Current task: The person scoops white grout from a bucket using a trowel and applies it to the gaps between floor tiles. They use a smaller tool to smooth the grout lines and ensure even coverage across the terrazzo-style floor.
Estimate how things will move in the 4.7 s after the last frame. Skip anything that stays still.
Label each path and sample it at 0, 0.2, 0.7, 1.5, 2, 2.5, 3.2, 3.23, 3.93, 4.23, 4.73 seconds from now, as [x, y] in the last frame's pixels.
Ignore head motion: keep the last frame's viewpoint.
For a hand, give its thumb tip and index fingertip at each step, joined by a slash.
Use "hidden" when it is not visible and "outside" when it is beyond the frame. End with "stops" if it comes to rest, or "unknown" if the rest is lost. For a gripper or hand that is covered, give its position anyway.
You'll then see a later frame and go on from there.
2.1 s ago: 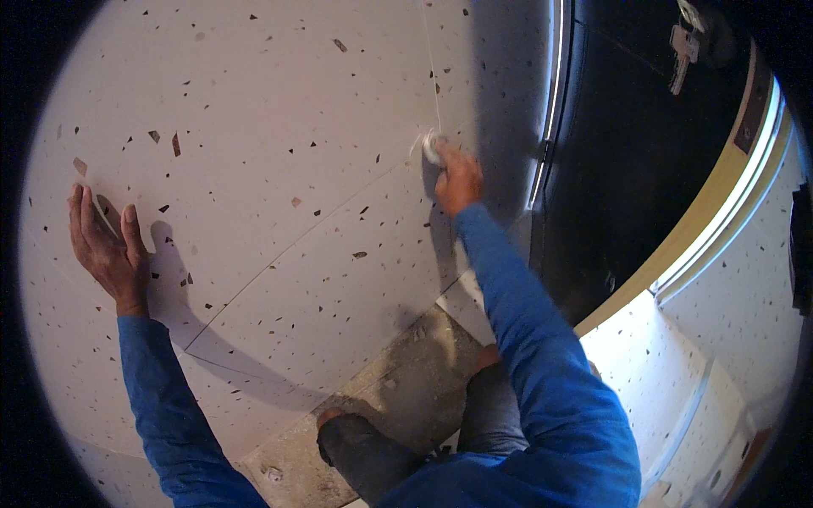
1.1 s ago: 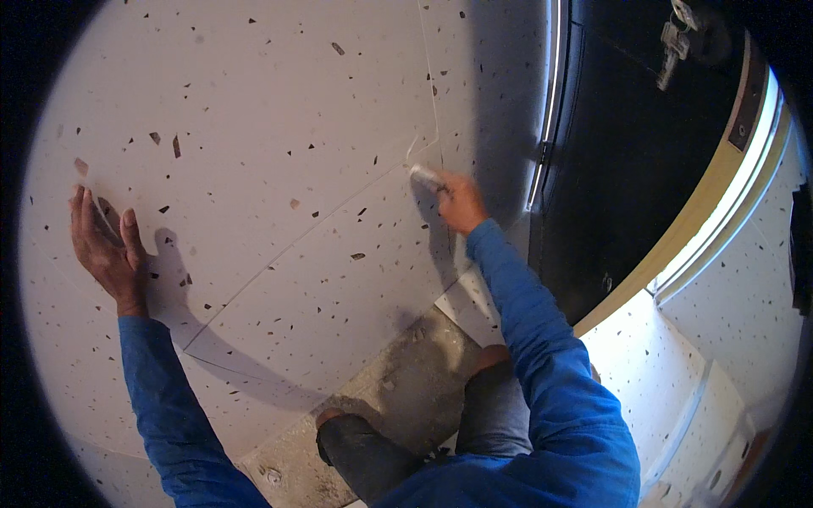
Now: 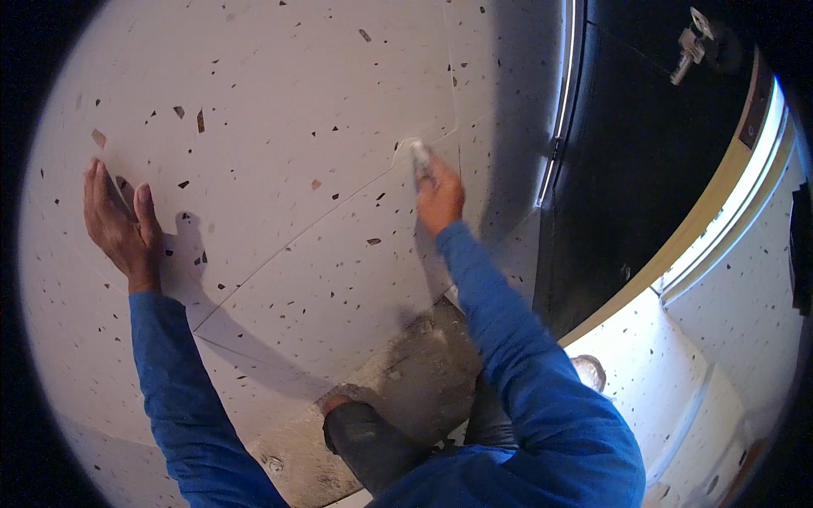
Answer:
grey rubber grout spreader: [422, 160] [391, 194] [391, 185] [350, 229] [337, 241] [391, 212] [363, 235] [364, 233] [369, 181] [300, 278] [286, 285]
right hand: [422, 180]/[422, 158] [403, 210]/[397, 187] [398, 209]/[396, 181] [373, 240]/[362, 213] [357, 257]/[340, 231] [388, 242]/[385, 218] [363, 240]/[359, 231] [363, 243]/[360, 230] [367, 217]/[357, 184] [326, 287]/[306, 262] [305, 294]/[299, 270]

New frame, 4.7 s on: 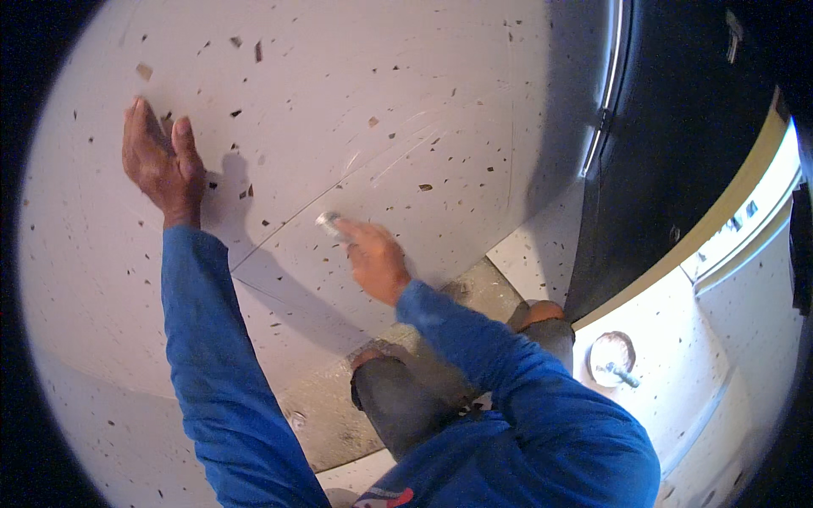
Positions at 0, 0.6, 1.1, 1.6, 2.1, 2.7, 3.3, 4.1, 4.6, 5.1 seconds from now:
grey rubber grout spreader: [334, 226] [351, 200] [349, 180] [402, 184] [380, 208] [332, 196] [351, 184] [360, 140] [413, 180] [365, 189]
right hand: [354, 237]/[349, 212] [376, 212]/[368, 185] [373, 202]/[363, 172] [402, 199]/[405, 180] [377, 233]/[387, 185] [340, 197]/[334, 184] [358, 178]/[352, 162] [356, 146]/[359, 124] [420, 186]/[433, 145] [372, 209]/[369, 181]

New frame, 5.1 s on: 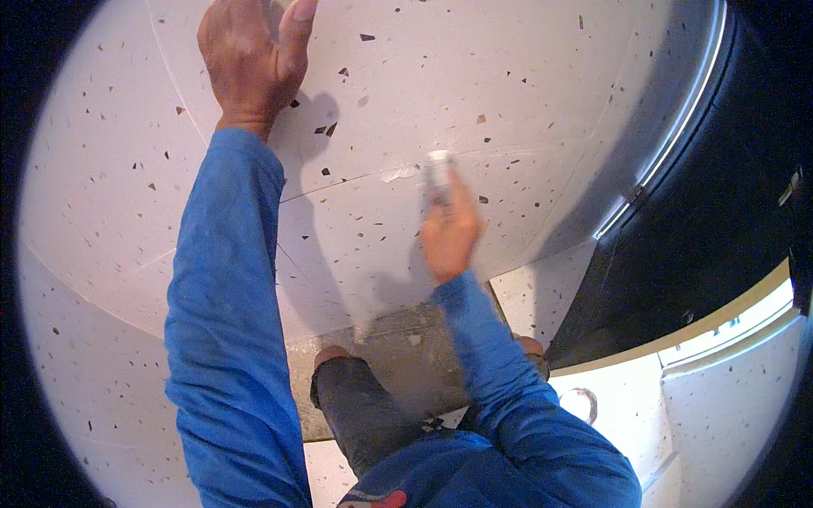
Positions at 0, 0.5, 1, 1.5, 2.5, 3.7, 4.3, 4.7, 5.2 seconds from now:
grey rubber grout spreader: [440, 178] [456, 158] [469, 152] [407, 184] [381, 173] [382, 182] [340, 225] [395, 233] [400, 171]
left hand: outside [321, 13]/outside [155, 85]/[116, 64] [167, 89]/[124, 65] [163, 89]/[120, 68] [165, 91]/[121, 68] [174, 83]/[129, 61] [176, 80]/[121, 63] [184, 78]/[126, 63]
right hand: [439, 200]/[447, 172] [445, 180]/[451, 157] [453, 177]/[466, 153] [399, 211]/[398, 175] [383, 207]/[383, 168] [382, 211]/[387, 178] [338, 238]/[349, 198] [388, 280]/[400, 206] [407, 221]/[401, 148]

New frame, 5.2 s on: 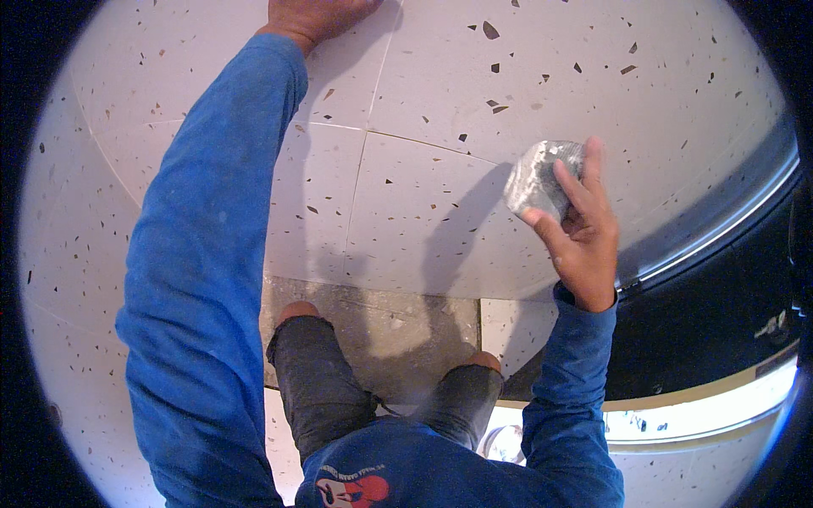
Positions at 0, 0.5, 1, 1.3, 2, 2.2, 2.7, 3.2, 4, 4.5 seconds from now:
grey rubber grout spreader: [544, 180] [469, 175] [441, 139] [458, 149] [429, 158] [485, 169] [411, 140] [524, 194] [494, 172] [431, 155]
right hand: [527, 222]/[553, 164] [478, 182]/[491, 164] [449, 144]/[469, 130] [462, 154]/[487, 141] [424, 163]/[447, 168] [478, 171]/[499, 180] [410, 149]/[435, 157] [519, 197]/[534, 195] [493, 175]/[510, 176] [441, 168]/[458, 168]

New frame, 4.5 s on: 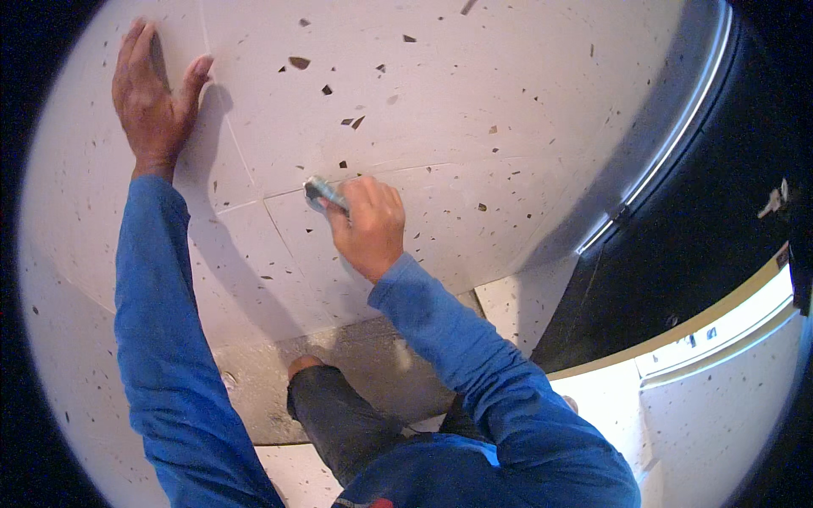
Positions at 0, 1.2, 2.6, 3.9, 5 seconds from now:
grey rubber grout spreader: [325, 196] [545, 170] [550, 435] [548, 401] [527, 420]
black door with wooden edge: [686, 248] [686, 248] [672, 274] [520, 242] [520, 242]
left hand: [206, 53]/[154, 22] [194, 60]/[146, 27] [640, 347]/[649, 303] [542, 407]/[537, 403] [526, 418]/[524, 409]
right hand: [340, 203]/[355, 196] [542, 169]/[556, 175] [551, 443]/[560, 435] [533, 422]/[558, 404] [556, 450]/[559, 444]

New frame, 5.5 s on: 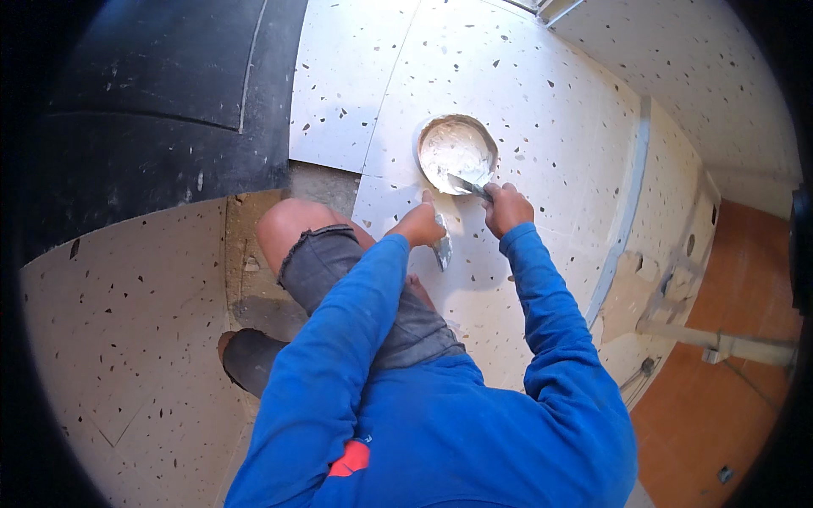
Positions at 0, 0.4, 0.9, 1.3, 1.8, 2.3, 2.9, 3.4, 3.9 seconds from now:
grey rubber grout spreader: [440, 243] [449, 232] [451, 238] [449, 237] [450, 237] [447, 225] [431, 164] [430, 164] [416, 160]
green-handled putty knife: [475, 189] [469, 191] [466, 195] [466, 194] [465, 193] [484, 188] [488, 178] [488, 184] [482, 188]
left hand: [441, 234]/[422, 193] [444, 222]/[417, 183] [449, 228]/[425, 190] [447, 227]/[424, 189] [447, 227]/[428, 189] [438, 211]/[429, 193] [416, 155]/[416, 138] [413, 156]/[412, 134] [389, 155]/[388, 125]
right hand: [488, 205]/[487, 192] [479, 208]/[481, 194] [473, 210]/[476, 194] [470, 207]/[474, 195] [468, 207]/[475, 194] [487, 205]/[488, 194] [498, 209]/[504, 191] [495, 209]/[503, 191] [486, 195]/[493, 189]

